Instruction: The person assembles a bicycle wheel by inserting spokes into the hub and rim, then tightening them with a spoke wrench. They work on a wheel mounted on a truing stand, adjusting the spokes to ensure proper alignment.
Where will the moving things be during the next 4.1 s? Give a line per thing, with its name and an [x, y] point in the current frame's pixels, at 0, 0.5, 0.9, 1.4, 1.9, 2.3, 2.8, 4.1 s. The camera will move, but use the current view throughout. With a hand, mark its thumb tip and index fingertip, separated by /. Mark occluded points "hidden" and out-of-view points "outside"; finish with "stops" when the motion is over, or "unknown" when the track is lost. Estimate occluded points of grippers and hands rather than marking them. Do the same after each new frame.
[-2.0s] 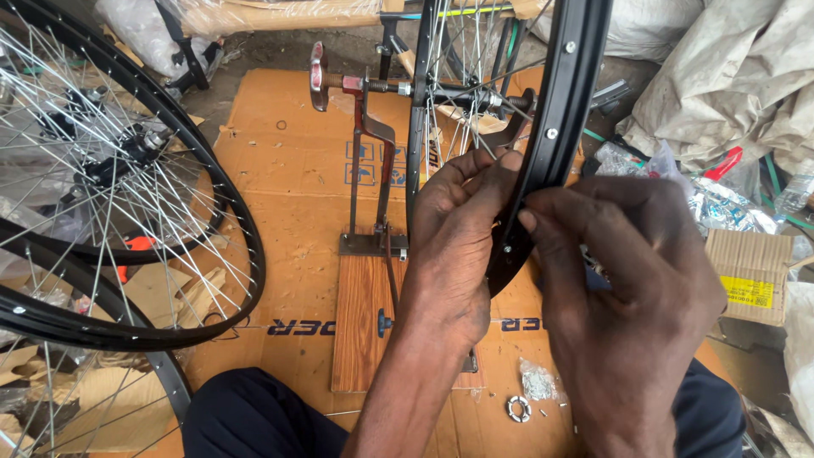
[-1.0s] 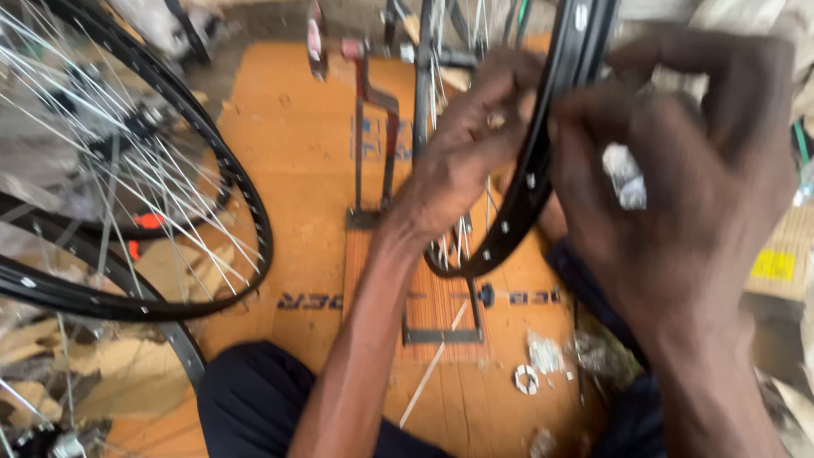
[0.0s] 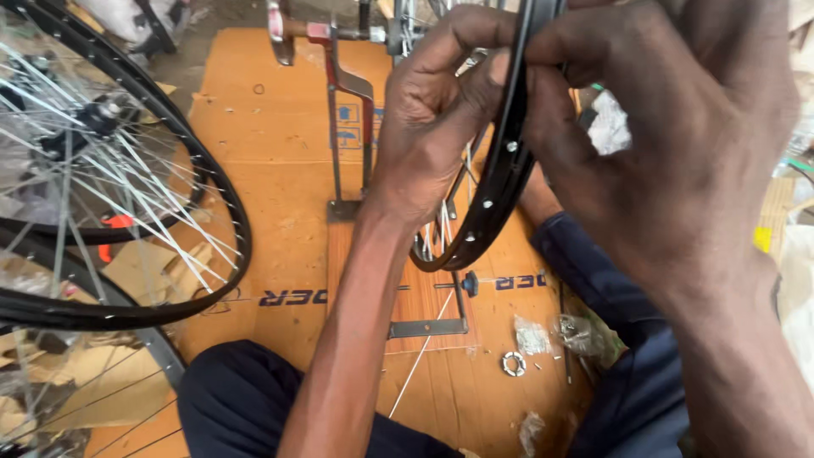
black-rimmed spoked bicycle wheel: [471, 83] [475, 24] [474, 11] [468, 58] [476, 132] [489, 149] hidden outside
small silver spoke nipple: hidden hidden hidden hidden hidden hidden [526, 323] outside
left hand: [504, 69]/[513, 62] [504, 57]/[511, 61] [499, 52]/[512, 44] [492, 56]/[512, 50] [457, 78]/[494, 74] [515, 112]/[522, 95] unknown
right hand: [559, 84]/[569, 73] [533, 71]/[559, 36] [535, 75]/[553, 30] [545, 77]/[558, 55] [556, 115]/[573, 100] [587, 130]/[603, 138] [524, 334]/[521, 320] [562, 18]/outside

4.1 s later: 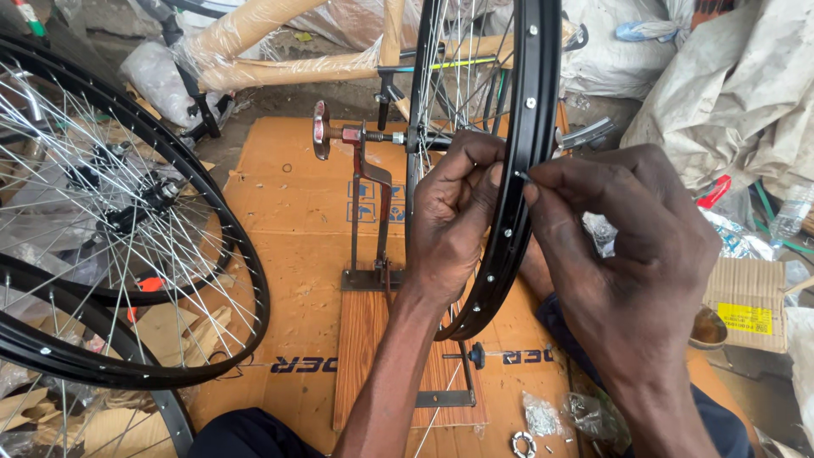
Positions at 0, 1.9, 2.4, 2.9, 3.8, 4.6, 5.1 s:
black-rimmed spoked bicycle wheel: [481, 140] [477, 169] [462, 185] [449, 200] stops
single silver spoke: [436, 412] [436, 412] [436, 412] [436, 412] outside outside [320, 441]

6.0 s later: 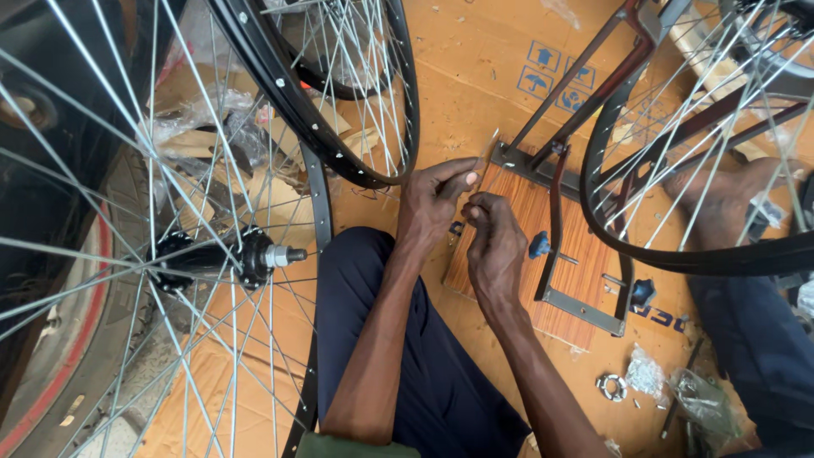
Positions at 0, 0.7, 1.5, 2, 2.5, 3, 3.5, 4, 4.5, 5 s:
single silver spoke: [482, 178] [502, 182] [529, 186] stops
single silver spoke: [455, 197] [456, 170] [451, 217] [449, 222] [459, 224] [461, 223] [465, 222] [467, 225] [477, 227] [460, 178]
left hand: [470, 179]/[475, 163] [454, 169]/[463, 160] [436, 171]/[453, 164] [443, 175]/[461, 179] [452, 177]/[472, 176] [456, 187]/[475, 179] [461, 192]/[482, 184] [467, 194]/[488, 188] [480, 203]/[499, 190] [458, 153]/[470, 135]
right hand: [483, 210]/[478, 204] [492, 232]/[490, 224] [468, 266]/[450, 267] [454, 280]/[447, 289] [460, 280]/[453, 289] [465, 277]/[466, 292] [462, 278]/[464, 298] [461, 277]/[461, 295] [460, 278]/[459, 292] [503, 235]/[505, 226]

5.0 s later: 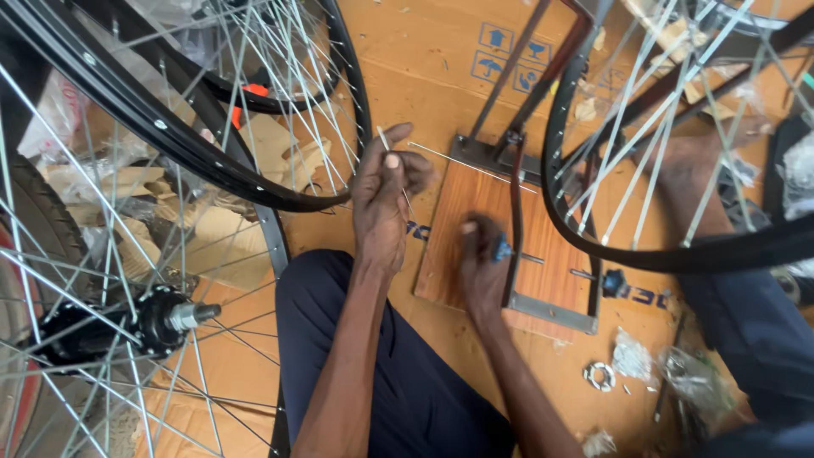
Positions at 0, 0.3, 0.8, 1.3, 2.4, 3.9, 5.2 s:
single silver spoke: [473, 167] [441, 156] [436, 226] [388, 227] [377, 156] hidden hidden
single silver spoke: [399, 181] [396, 185] [402, 170] [399, 157] [420, 166] [389, 228] [362, 158]
left hand: [399, 152]/[411, 129] [392, 147]/[401, 134] [409, 162]/[410, 150] [403, 160]/[408, 150] [413, 171]/[423, 161] [409, 191]/[411, 192] [372, 145]/[387, 136]
right hand: [469, 227]/[471, 217] [481, 193]/[512, 177] [484, 246]/[491, 235] [430, 227]/[428, 226] [424, 214]/[417, 207] [743, 100]/[744, 90] [477, 229]/[486, 217]

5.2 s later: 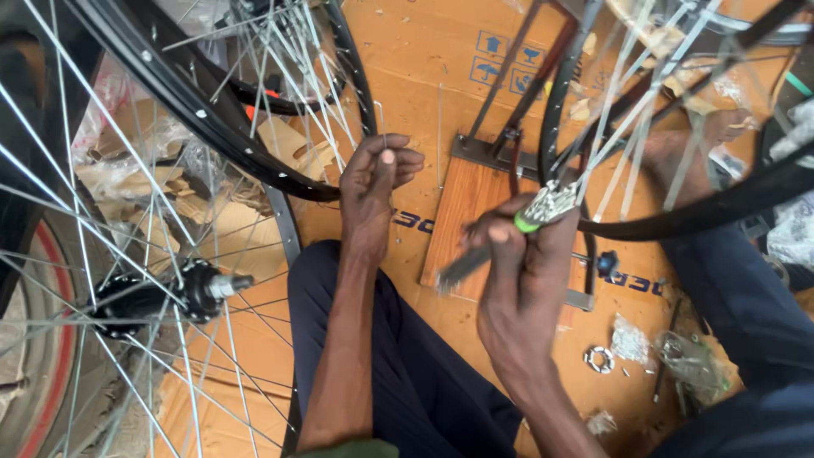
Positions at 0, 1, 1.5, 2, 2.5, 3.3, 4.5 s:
single silver spoke: [385, 159] [407, 182] [418, 200] [404, 211] [406, 222] [400, 248] [416, 188]
large bundle of silver spokes: [502, 238] [442, 210] [439, 217] [418, 229] [428, 229] [432, 180] [439, 169]
left hand: [395, 147]/[409, 139] [417, 156]/[432, 171] [444, 166]/[458, 189] [414, 158]/[434, 199] [412, 160]/[436, 182] [411, 176]/[428, 211] [450, 175]/[454, 183]
right hand: [501, 221]/[508, 212] [438, 202]/[450, 183] [449, 164]/[444, 149] [434, 175]/[435, 160] [452, 156]/[453, 152] [445, 188]/[451, 170] [468, 143]/[472, 133]

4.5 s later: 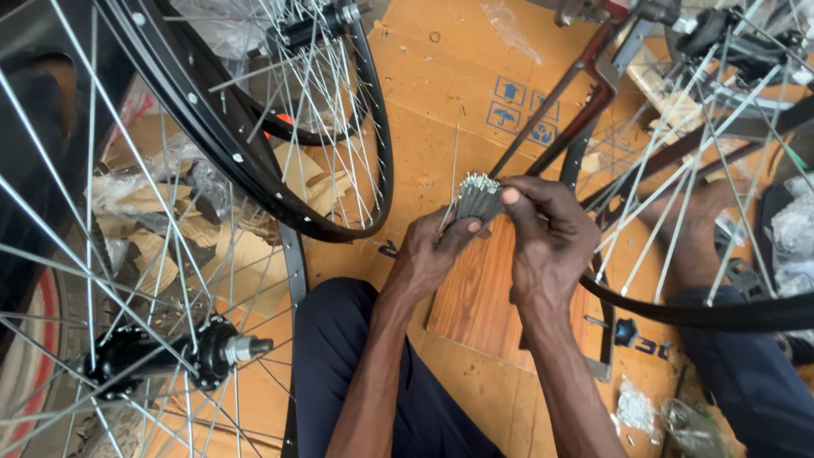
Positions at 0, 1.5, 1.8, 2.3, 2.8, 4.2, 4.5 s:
large bundle of silver spokes: [471, 214] [478, 215] [481, 224] [429, 201] [419, 202] [431, 190] [431, 190]
small bunch of silver spokes: hidden hidden hidden [580, 229] [468, 291] [495, 270] [490, 269]
left hand: [480, 220]/[477, 226] [486, 235]/[484, 234] [487, 236]/[480, 229] [445, 202]/[436, 199] [438, 187]/[435, 174] [495, 252]/[510, 240] [496, 258]/[509, 243]
right hand: [508, 193]/[512, 184] [511, 165]/[493, 169] [561, 125]/[548, 130] [673, 143]/[674, 136] [465, 288]/[462, 278] [481, 278]/[483, 274] [480, 279]/[482, 285]

